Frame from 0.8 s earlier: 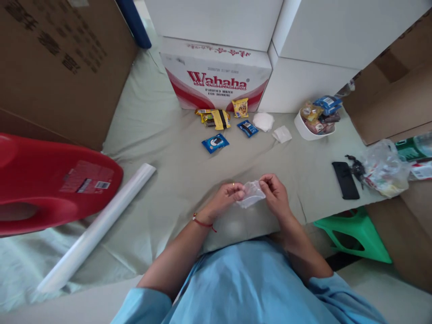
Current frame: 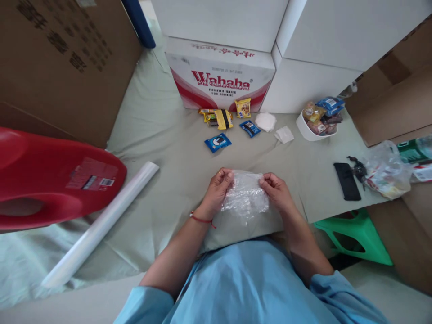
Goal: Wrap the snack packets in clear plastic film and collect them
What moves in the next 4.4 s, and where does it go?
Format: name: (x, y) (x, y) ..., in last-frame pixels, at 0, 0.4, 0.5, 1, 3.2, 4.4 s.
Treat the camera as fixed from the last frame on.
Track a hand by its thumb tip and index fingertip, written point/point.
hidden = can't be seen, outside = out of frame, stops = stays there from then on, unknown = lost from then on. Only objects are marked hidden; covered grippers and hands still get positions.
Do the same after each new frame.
clear plastic film sheet: (245, 194) (257, 183) (257, 186) (253, 189) (247, 189) (244, 185)
left hand: (233, 172)/(233, 176) (235, 176)/(240, 180) (230, 170)/(239, 180) (240, 180)/(241, 183) (229, 174)/(221, 163) (225, 198)/(224, 179)
right hand: (259, 180)/(261, 183) (274, 174)/(275, 176) (274, 177)/(274, 179) (260, 180)/(262, 176) (250, 170)/(255, 175) (264, 203)/(260, 187)

